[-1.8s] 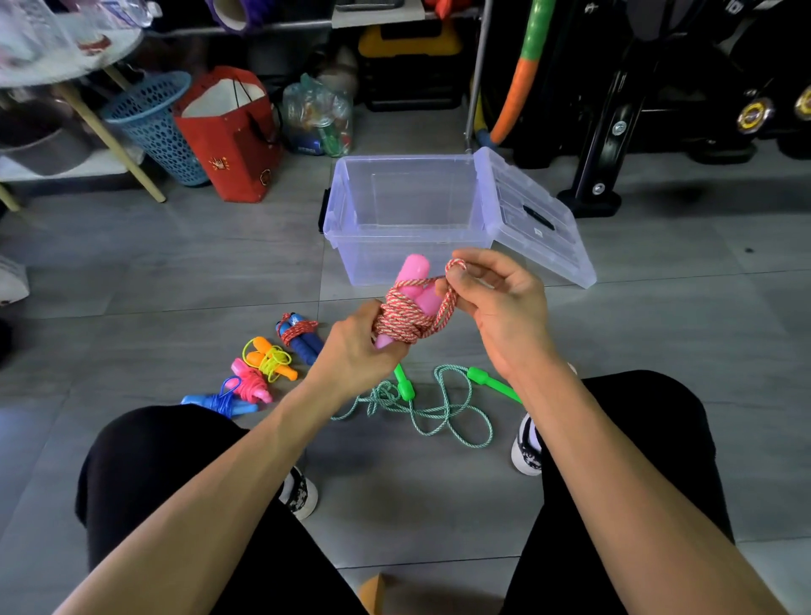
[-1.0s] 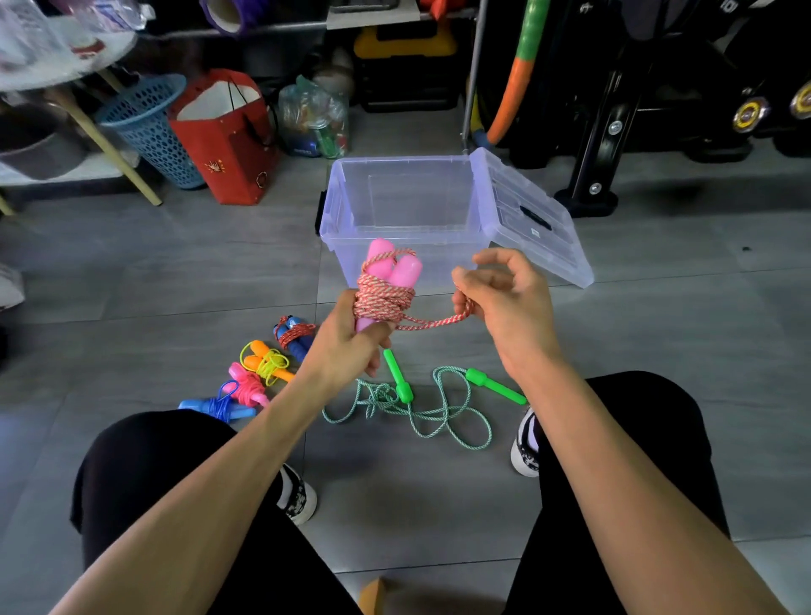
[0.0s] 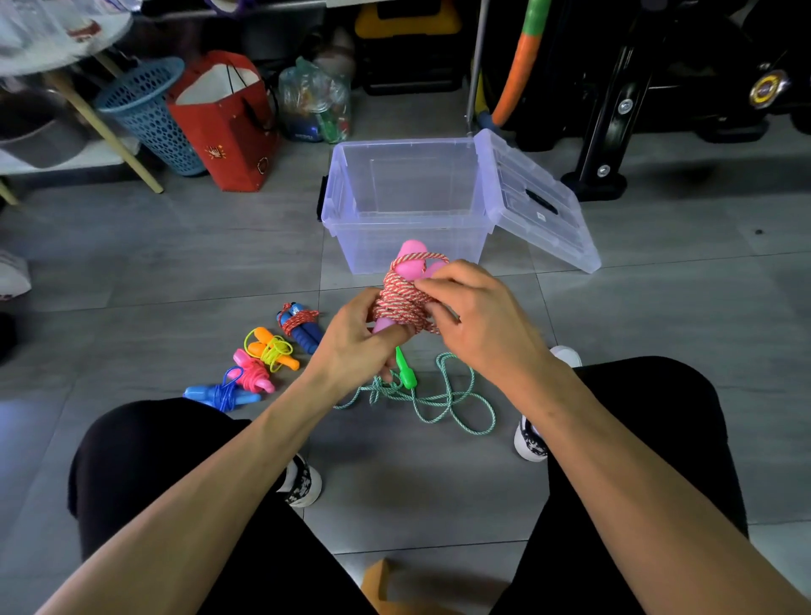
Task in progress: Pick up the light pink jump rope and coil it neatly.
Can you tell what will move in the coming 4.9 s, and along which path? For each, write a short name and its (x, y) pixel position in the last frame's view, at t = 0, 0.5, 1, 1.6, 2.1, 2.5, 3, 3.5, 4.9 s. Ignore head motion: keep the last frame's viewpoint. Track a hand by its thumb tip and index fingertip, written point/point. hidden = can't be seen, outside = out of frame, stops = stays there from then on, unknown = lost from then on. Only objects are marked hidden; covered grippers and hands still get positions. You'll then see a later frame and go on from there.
light pink jump rope: (405, 294) (414, 293) (421, 302) (392, 261) (396, 257) (403, 266) (355, 259) (384, 266) (399, 273)
left hand: (411, 325)/(399, 313) (416, 323)/(404, 314) (421, 336)/(415, 325) (393, 293)/(377, 278) (398, 291)/(385, 272) (401, 304)/(391, 280) (356, 277)/(359, 280) (387, 292)/(389, 276) (402, 299)/(397, 282)
right hand: (438, 303)/(420, 281) (435, 294)/(435, 286) (451, 316)/(435, 308) (437, 267)/(446, 287) (416, 274)/(420, 280) (423, 284)/(426, 286) (405, 313)/(409, 324) (411, 278)/(414, 302) (430, 264)/(427, 244)

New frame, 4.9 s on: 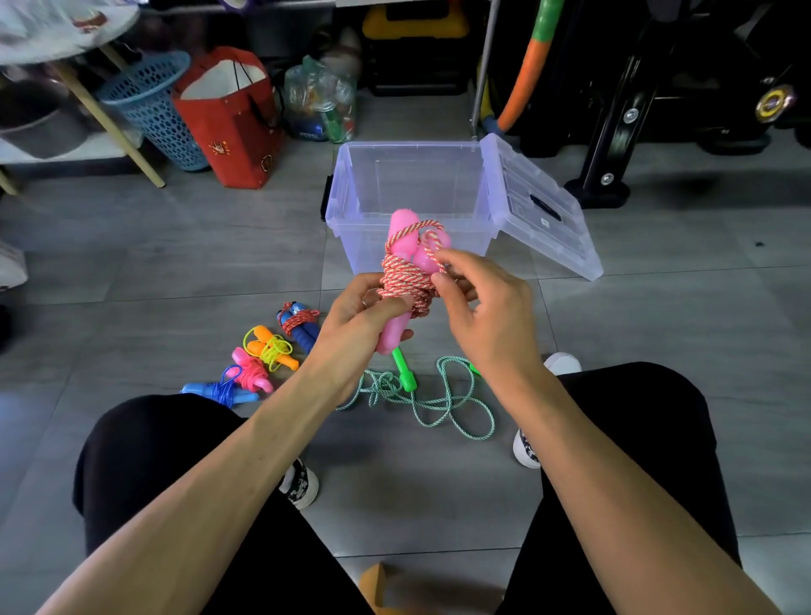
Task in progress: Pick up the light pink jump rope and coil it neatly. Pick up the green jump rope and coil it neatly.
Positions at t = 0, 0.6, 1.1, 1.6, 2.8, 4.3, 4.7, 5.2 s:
light pink jump rope: (408, 276) (413, 275) (414, 277) (422, 289) (377, 262) (334, 306) stops
left hand: (411, 303)/(405, 286) (412, 291)/(404, 289) (405, 287)/(405, 291) (417, 296)/(412, 302) (371, 268)/(373, 274) (338, 313)/(336, 322) (353, 340)/(359, 329) (411, 367)/(408, 368)
right hand: (440, 268)/(438, 248) (438, 290)/(433, 271) (434, 290)/(420, 260) (425, 317)/(417, 286) (423, 291)/(413, 290) (376, 323)/(375, 323) (419, 339)/(418, 340) (475, 378)/(473, 381)

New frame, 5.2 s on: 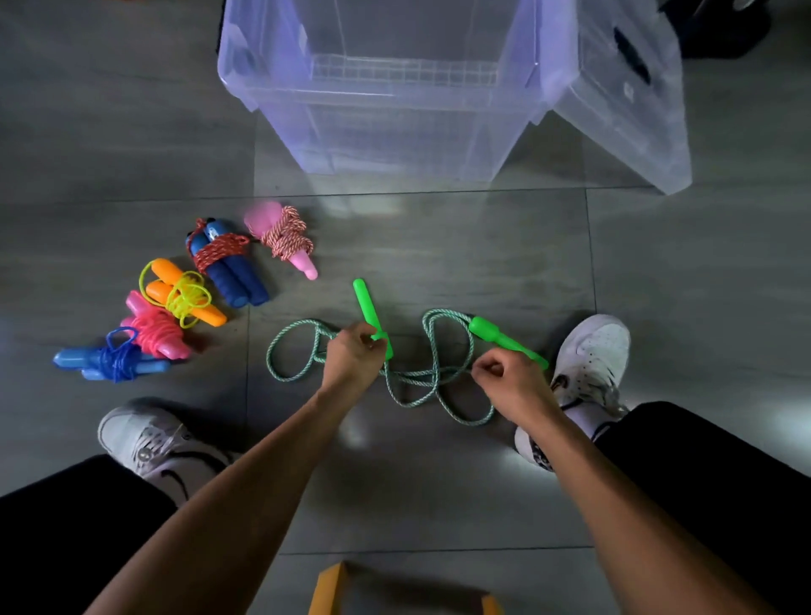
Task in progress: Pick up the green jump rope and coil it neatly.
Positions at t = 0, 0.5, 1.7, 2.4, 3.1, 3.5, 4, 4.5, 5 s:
green jump rope: (408, 365) (416, 356) (417, 349) (372, 439) (335, 406) (350, 417) (314, 416) (354, 408) (389, 437)
left hand: (383, 341)/(380, 338) (396, 354)/(390, 345) (379, 395)/(375, 362) (308, 521)/(300, 485) (259, 418)/(267, 403) (266, 494)/(334, 448) (236, 428)/(240, 412) (143, 360)/(151, 368) (330, 437)/(281, 471)
right hand: (476, 368)/(474, 372) (477, 353)/(474, 352) (462, 336)/(465, 338) outside/(390, 602) (391, 508)/(377, 426) (367, 505)/(384, 372) (431, 454)/(409, 500) (468, 472)/(486, 510) (442, 471)/(462, 522)

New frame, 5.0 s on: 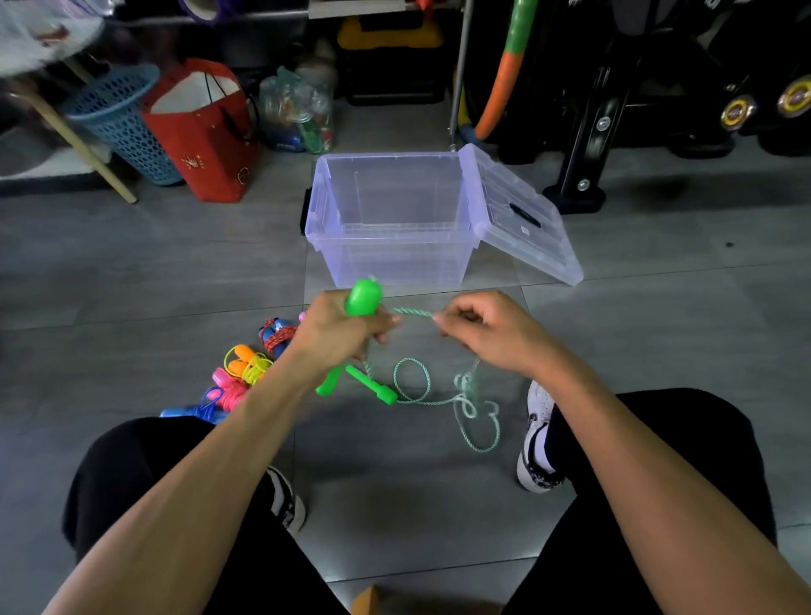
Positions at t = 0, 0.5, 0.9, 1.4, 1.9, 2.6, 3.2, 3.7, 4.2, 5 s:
green jump rope: (412, 374) (410, 371) (413, 366) (397, 348) (414, 354) (409, 377) (415, 386) (417, 361) (406, 393) (420, 400)
left hand: (397, 317)/(383, 325) (422, 342)/(411, 342) (367, 360)/(350, 356) (358, 302)/(344, 311) (399, 320)/(387, 334) (411, 328)/(411, 323) (408, 336)/(405, 346) (380, 311)/(391, 317) (359, 295)/(365, 307) (385, 312)/(370, 342)
right hand: (433, 316)/(442, 337) (418, 324)/(425, 345) (437, 324)/(441, 347) (425, 340)/(432, 337) (435, 319)/(426, 332) (430, 323)/(424, 344) (419, 345)/(422, 333) (457, 290)/(451, 288) (459, 310)/(474, 327) (430, 334)/(440, 334)

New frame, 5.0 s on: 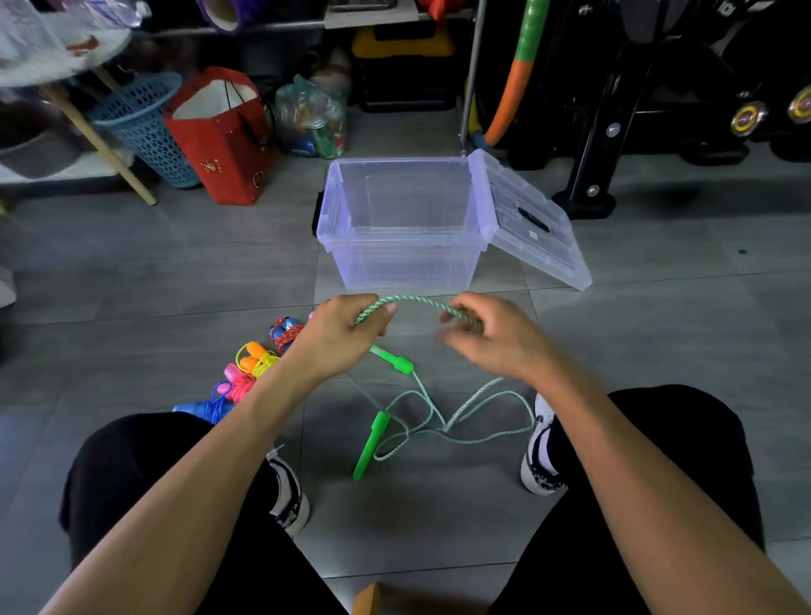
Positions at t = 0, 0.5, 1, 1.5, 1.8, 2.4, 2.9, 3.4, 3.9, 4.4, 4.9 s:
green jump rope: (424, 393) (428, 404) (424, 423) (424, 426) (435, 431) (425, 423) (422, 423) (440, 413) (426, 404) (409, 399) (425, 399)
left hand: (392, 307)/(377, 336) (406, 338)/(402, 343) (423, 347)/(418, 350) (397, 336)/(395, 342) (428, 368)/(424, 349) (412, 351)/(412, 302) (458, 361)/(453, 370) (465, 387)/(456, 374) (429, 346)/(407, 360) (381, 312)/(371, 301) (398, 335)/(401, 311)
right hand: (435, 329)/(445, 330) (433, 322)/(436, 344) (419, 341)/(431, 354) (427, 342)/(439, 352) (439, 338)/(449, 353) (454, 326)/(464, 347) (460, 299)/(456, 318) (471, 275)/(464, 289) (486, 309)/(497, 299) (435, 343)/(434, 358) (450, 334)/(446, 350)

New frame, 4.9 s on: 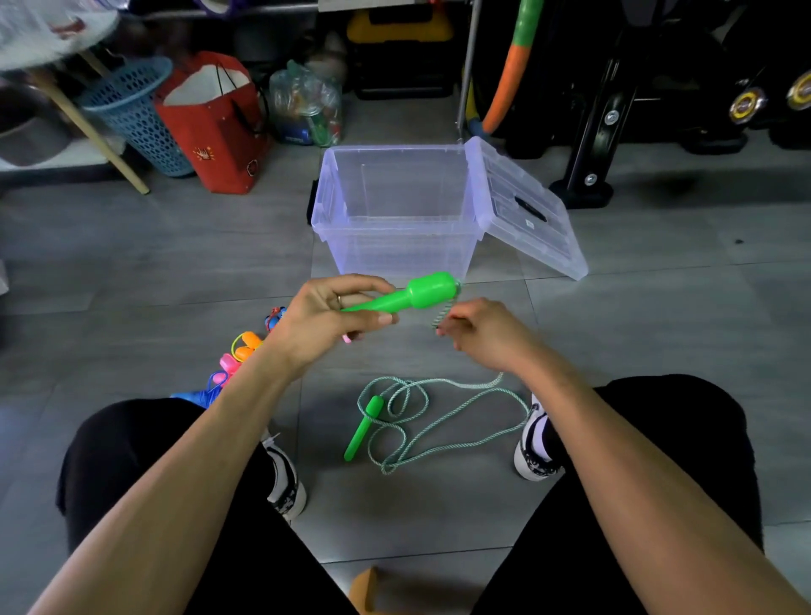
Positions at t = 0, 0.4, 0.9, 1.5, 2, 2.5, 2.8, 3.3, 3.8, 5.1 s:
green jump rope: (418, 387) (419, 387) (394, 384) (408, 389) (414, 388) (401, 379) (422, 376) (419, 364) (423, 370) (410, 376)
left hand: (391, 323)/(395, 298) (385, 312)/(395, 313) (403, 305)/(401, 332) (389, 312)/(380, 318) (377, 330)/(376, 316) (349, 322)/(351, 326) (432, 322)/(428, 331) (420, 316)/(423, 316) (422, 327)/(425, 323) (403, 321)/(404, 322)
right hand: (444, 322)/(440, 338) (437, 298)/(432, 294) (404, 345)/(404, 356) (442, 327)/(451, 342) (445, 328)/(450, 340) (450, 319)/(448, 334) (427, 325)/(439, 344) (439, 319)/(445, 336) (431, 317)/(436, 339) (434, 311)/(437, 333)

